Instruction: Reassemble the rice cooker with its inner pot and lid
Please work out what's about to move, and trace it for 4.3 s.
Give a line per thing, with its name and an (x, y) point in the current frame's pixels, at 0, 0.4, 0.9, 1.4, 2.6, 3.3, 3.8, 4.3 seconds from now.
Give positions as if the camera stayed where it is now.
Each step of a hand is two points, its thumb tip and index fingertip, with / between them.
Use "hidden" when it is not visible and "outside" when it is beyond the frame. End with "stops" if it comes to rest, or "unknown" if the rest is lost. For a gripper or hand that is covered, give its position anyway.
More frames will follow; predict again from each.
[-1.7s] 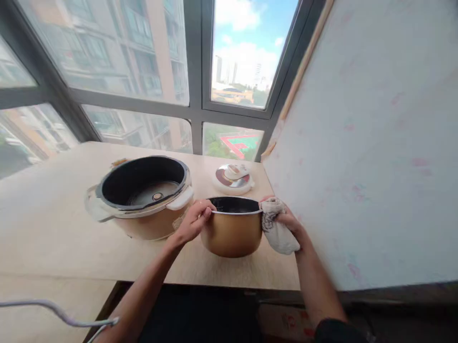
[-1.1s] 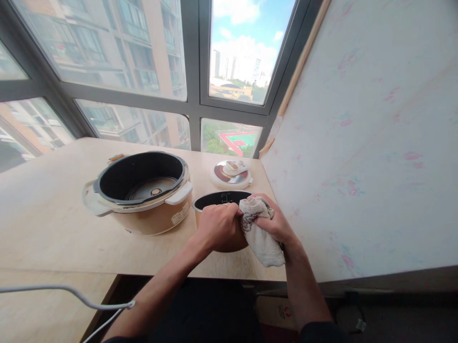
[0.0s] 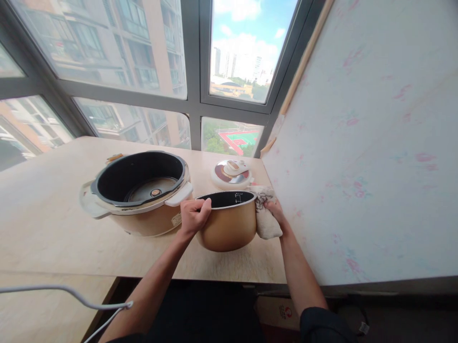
gold inner pot with black lining: (227, 221) (232, 226) (225, 220) (216, 222) (220, 229) (226, 220) (225, 215) (225, 215)
cream patterned cloth: (267, 213) (277, 223) (262, 242) (238, 248) (249, 195) (272, 220) (272, 232) (268, 242)
left hand: (211, 200)/(198, 218) (209, 195)/(198, 215) (235, 210)/(227, 224) (210, 203)/(203, 230) (200, 226)/(190, 247) (212, 234)/(202, 249) (213, 230)/(204, 244) (212, 229)/(202, 242)
right hand: (263, 202)/(255, 193) (270, 213)/(263, 201) (256, 227)/(250, 212) (236, 245)/(229, 214) (245, 200)/(241, 194) (274, 212)/(273, 200) (273, 221)/(273, 213) (264, 222)/(264, 217)

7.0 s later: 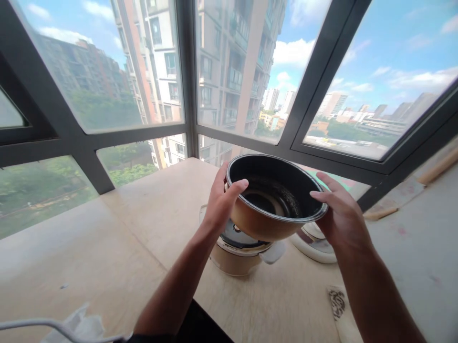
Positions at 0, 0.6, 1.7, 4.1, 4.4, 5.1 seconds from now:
gold inner pot with black lining: (273, 196) (247, 207) (243, 217) stops
beige rice cooker body: (240, 250) (240, 250) (240, 250) (241, 223) stops
left hand: (240, 178)/(228, 158) (224, 196)/(214, 179) (229, 214)/(217, 198) (209, 211)/(204, 203) unknown
right hand: (310, 189)/(314, 172) (270, 199)/(279, 184) (266, 217)/(271, 201) (278, 240)/(273, 254) (278, 241)/(274, 255) (281, 236)/(277, 251)

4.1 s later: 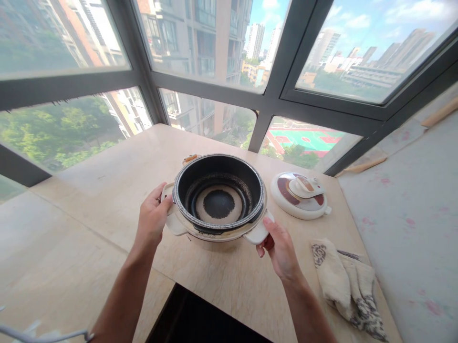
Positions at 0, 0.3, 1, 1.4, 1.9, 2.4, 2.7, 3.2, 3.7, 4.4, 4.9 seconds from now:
gold inner pot with black lining: (218, 193) (220, 194) (219, 194) (241, 201) (270, 216) (269, 216) (272, 214) (271, 214) (266, 219) (267, 220) (250, 219)
beige rice cooker body: (218, 205) (219, 205) (219, 203) (243, 213) (280, 236) (279, 236) (278, 236) (277, 234) (280, 234) (284, 231) (266, 232)
right hand: (265, 217)/(260, 230) (265, 218)/(261, 232) (269, 211)/(264, 227) (298, 212)/(292, 222) (332, 218)/(323, 226) (331, 216)/(320, 220) (337, 221)/(324, 229) (340, 213)/(327, 219) (351, 217)/(330, 228) (338, 217)/(322, 229) (316, 254)/(297, 263)

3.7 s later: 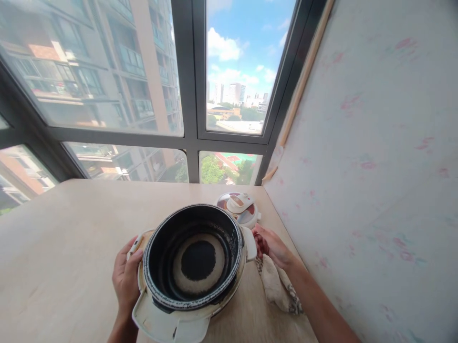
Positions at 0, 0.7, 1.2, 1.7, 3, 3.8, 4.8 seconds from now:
gold inner pot with black lining: (195, 257) (195, 257) (173, 267) (178, 262) (199, 247) (199, 244) (198, 240)
beige rice cooker body: (192, 272) (194, 270) (170, 280) (176, 278) (197, 267) (197, 264) (196, 260)
left hand: (144, 248)/(138, 239) (141, 240)/(137, 236) (148, 218)/(151, 214) (146, 221)/(149, 216) (125, 284)/(128, 270) (138, 280)/(128, 266) (151, 241)/(152, 236)
right hand: (255, 225)/(250, 238) (245, 229)/(244, 242) (229, 273)/(226, 288) (229, 277)/(228, 289) (227, 210)/(228, 212) (231, 213)/(233, 218) (233, 222)/(239, 225)

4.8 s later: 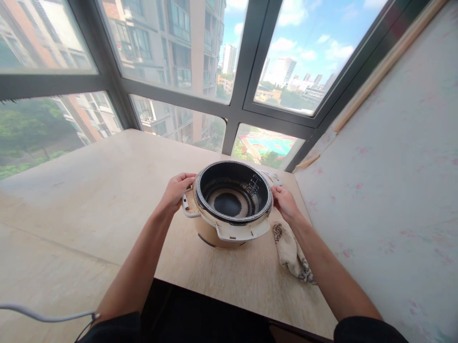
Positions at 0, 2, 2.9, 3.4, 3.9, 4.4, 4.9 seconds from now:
gold inner pot with black lining: (233, 192) (228, 195) (228, 195) (222, 194) (220, 195) (221, 196) (218, 195)
cream patterned cloth: (291, 252) (298, 252) (258, 261) (274, 219) (224, 265) (234, 259) (267, 211)
beige rice cooker body: (230, 207) hidden (224, 210) (222, 209) (221, 210) (220, 212) (216, 211)
right hand: (267, 187)/(270, 194) (298, 250)/(312, 227) (260, 262)/(245, 237) (274, 222)/(273, 205) (225, 267)/(239, 255) (233, 253)/(255, 243) (259, 215)/(266, 206)

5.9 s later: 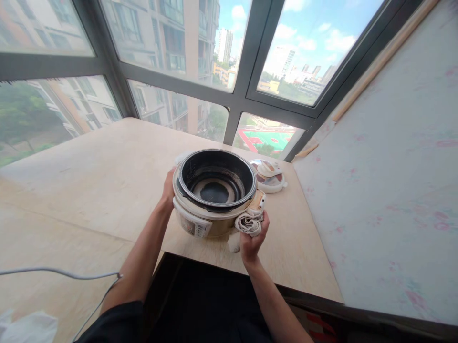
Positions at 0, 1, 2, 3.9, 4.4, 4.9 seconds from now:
gold inner pot with black lining: (217, 179) (237, 179) stops
cream patterned cloth: (247, 225) (277, 204) (269, 224) (279, 221) (240, 230) (204, 243)
beige rice cooker body: (217, 195) (235, 194) (233, 194) hidden hidden (233, 193)
right hand: (243, 224)/(262, 210) (272, 205)/(281, 195) (271, 226)/(253, 217) (285, 228)/(268, 216) (245, 241)/(232, 222) (212, 248)/(200, 230)

